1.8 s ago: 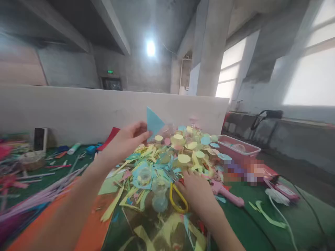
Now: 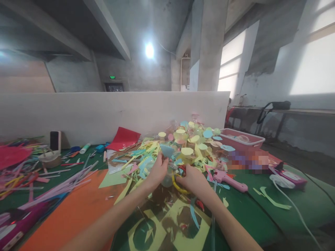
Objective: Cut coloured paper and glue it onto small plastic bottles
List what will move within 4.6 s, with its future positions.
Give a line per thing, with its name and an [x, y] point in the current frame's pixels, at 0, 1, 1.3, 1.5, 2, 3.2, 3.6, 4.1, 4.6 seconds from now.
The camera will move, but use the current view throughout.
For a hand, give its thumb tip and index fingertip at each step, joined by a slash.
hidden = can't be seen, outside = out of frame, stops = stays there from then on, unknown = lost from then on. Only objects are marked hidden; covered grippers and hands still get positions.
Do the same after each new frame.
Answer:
light blue paper piece: [167, 151] [163, 152] [155, 142] [155, 132] [174, 135] [169, 140] [153, 130] [146, 126] [168, 126]
scissors with yellow and red handles: [179, 176] [180, 173] [185, 166] [184, 163] [183, 164] [182, 166] [183, 164] [181, 162] [181, 159]
left hand: [170, 157]/[169, 155] [166, 157]/[165, 157] [159, 148]/[157, 148] [159, 138]/[157, 137] [172, 139]/[172, 137] [166, 142]/[164, 140] [150, 131]/[148, 129] [142, 128]/[141, 127] [167, 132]/[168, 131]
right hand: [180, 178]/[183, 175] [180, 174]/[186, 170] [179, 164]/[187, 162] [178, 163]/[184, 162] [181, 166]/[188, 161] [181, 168]/[186, 163] [183, 166]/[189, 163] [181, 165]/[186, 161] [174, 158]/[179, 162]

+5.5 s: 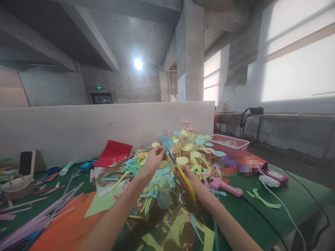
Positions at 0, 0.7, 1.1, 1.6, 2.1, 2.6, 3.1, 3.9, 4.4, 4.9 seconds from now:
light blue paper piece: [166, 143] [169, 143] [170, 146] [171, 148] [172, 151] [173, 153] [172, 155] hidden hidden hidden
scissors with yellow and red handles: [179, 169] [178, 169] [180, 170] [180, 171] [181, 173] [181, 175] [181, 175] [187, 169] [197, 165] hidden
left hand: [167, 147]/[168, 147] [169, 149]/[170, 152] [173, 152]/[169, 158] [174, 151]/[167, 159] [174, 155]/[169, 163] [175, 156]/[168, 163] [172, 155]/[167, 162] [160, 153]/[159, 152] [179, 172]/[178, 174] [192, 179]/[192, 174]
right hand: [171, 171]/[177, 174] [171, 171]/[178, 174] [172, 169]/[178, 174] [172, 170]/[178, 173] [173, 171]/[178, 175] [172, 172]/[175, 173] [171, 172]/[176, 176] [179, 163]/[183, 175] [190, 157]/[192, 168] unknown

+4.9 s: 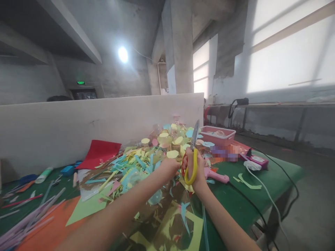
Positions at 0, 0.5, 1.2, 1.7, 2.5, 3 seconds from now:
light blue paper piece: hidden hidden [153, 153] [161, 156] [165, 160] [162, 164]
scissors with yellow and red handles: hidden hidden [172, 178] [173, 185] stops
left hand: [182, 173]/[182, 167] [158, 160]/[160, 161] [148, 157]/[151, 154] [159, 160]/[158, 157] [163, 161]/[162, 151] [162, 162]/[165, 164]

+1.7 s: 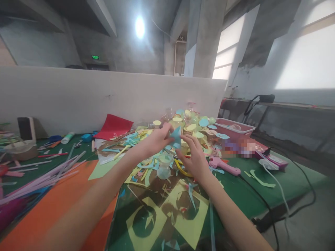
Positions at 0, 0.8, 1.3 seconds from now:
light blue paper piece: [176, 136] [180, 139] [175, 143]
left hand: [173, 139]/[173, 136] [178, 140]/[176, 131] [176, 141]/[178, 144]
right hand: [177, 149]/[178, 138] [189, 140]/[183, 138] [180, 145]/[179, 146]

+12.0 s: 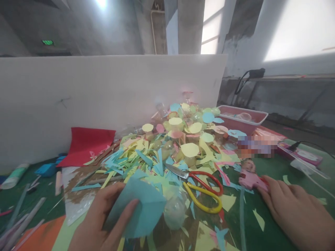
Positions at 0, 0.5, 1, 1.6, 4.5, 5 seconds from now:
light blue paper piece: [137, 207] [169, 199] [175, 200] [174, 203] hidden hidden
pink glue gun: [255, 182] [263, 187] stops
right hand: [265, 186]/[263, 189] [185, 186]/[193, 205] [183, 182]/[199, 200] [183, 183]/[196, 201] [200, 187]/[202, 181] [201, 185]/[199, 183]

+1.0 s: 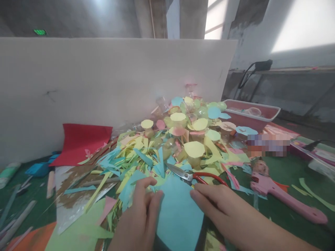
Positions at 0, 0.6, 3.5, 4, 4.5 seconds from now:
light blue paper piece: [179, 211] [177, 215] hidden hidden [178, 179]
right hand: [188, 189]/[207, 211] [187, 189]/[203, 211] [205, 190]/[207, 184] [206, 189]/[204, 186] [205, 191]/[202, 183]

